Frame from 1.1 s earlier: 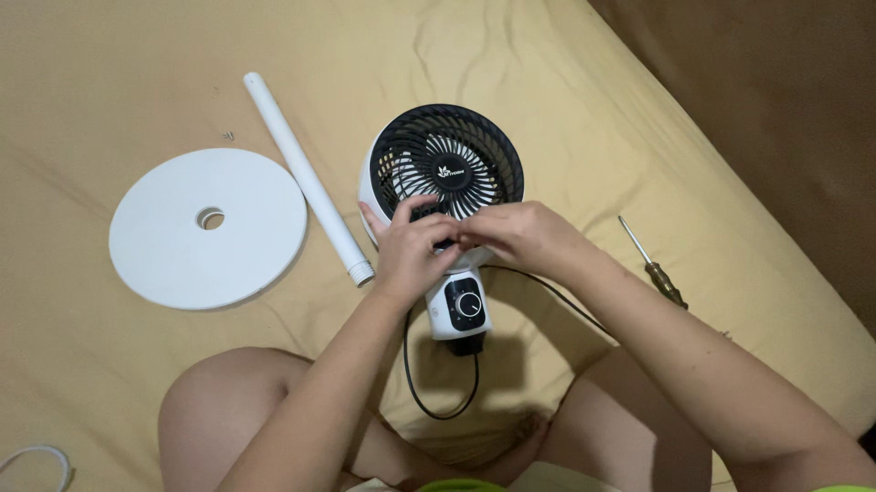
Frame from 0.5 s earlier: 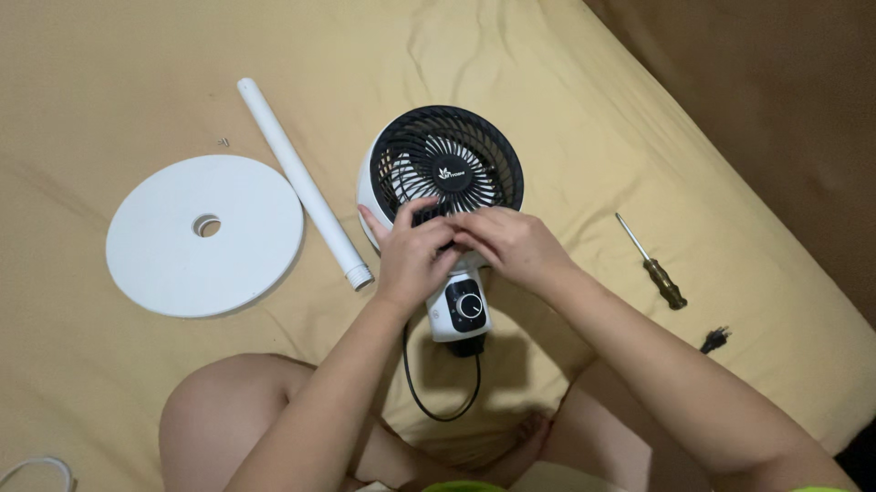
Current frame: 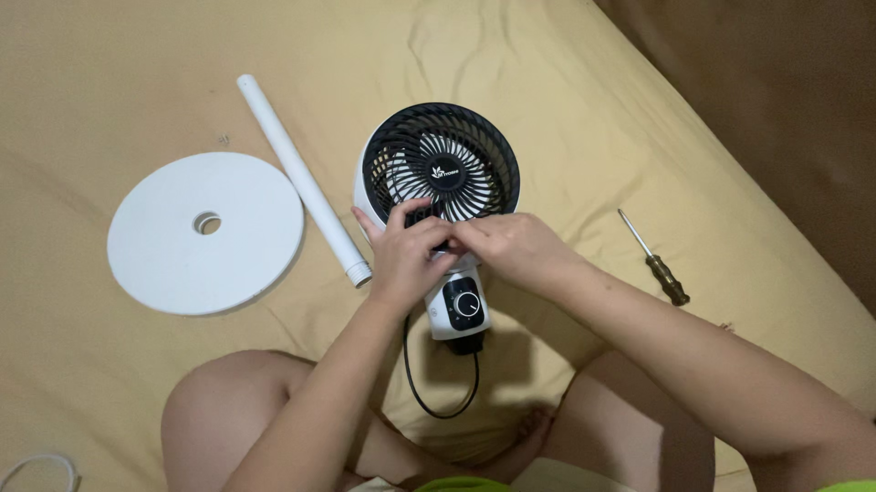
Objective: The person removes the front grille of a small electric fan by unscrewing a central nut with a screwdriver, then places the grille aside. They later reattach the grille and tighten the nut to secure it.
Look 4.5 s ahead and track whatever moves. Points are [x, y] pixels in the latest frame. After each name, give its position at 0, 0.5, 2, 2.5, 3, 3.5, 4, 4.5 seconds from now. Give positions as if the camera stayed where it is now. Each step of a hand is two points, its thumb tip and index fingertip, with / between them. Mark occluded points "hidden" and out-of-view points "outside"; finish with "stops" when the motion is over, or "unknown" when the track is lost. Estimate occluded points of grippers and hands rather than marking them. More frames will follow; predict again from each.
left hand: [457, 254]/[455, 244] [451, 256]/[455, 250] [449, 252]/[451, 244] [456, 265]/[447, 241] [457, 254]/[452, 248] [454, 261]/[441, 233] [453, 262]/[442, 236] [454, 262]/[443, 243]
right hand: [471, 250]/[458, 233] [445, 236]/[468, 237] [467, 242]/[460, 229] [460, 232]/[476, 239] [483, 256]/[476, 242] [463, 244]/[476, 237] [463, 224]/[479, 239] [479, 231]/[497, 231]

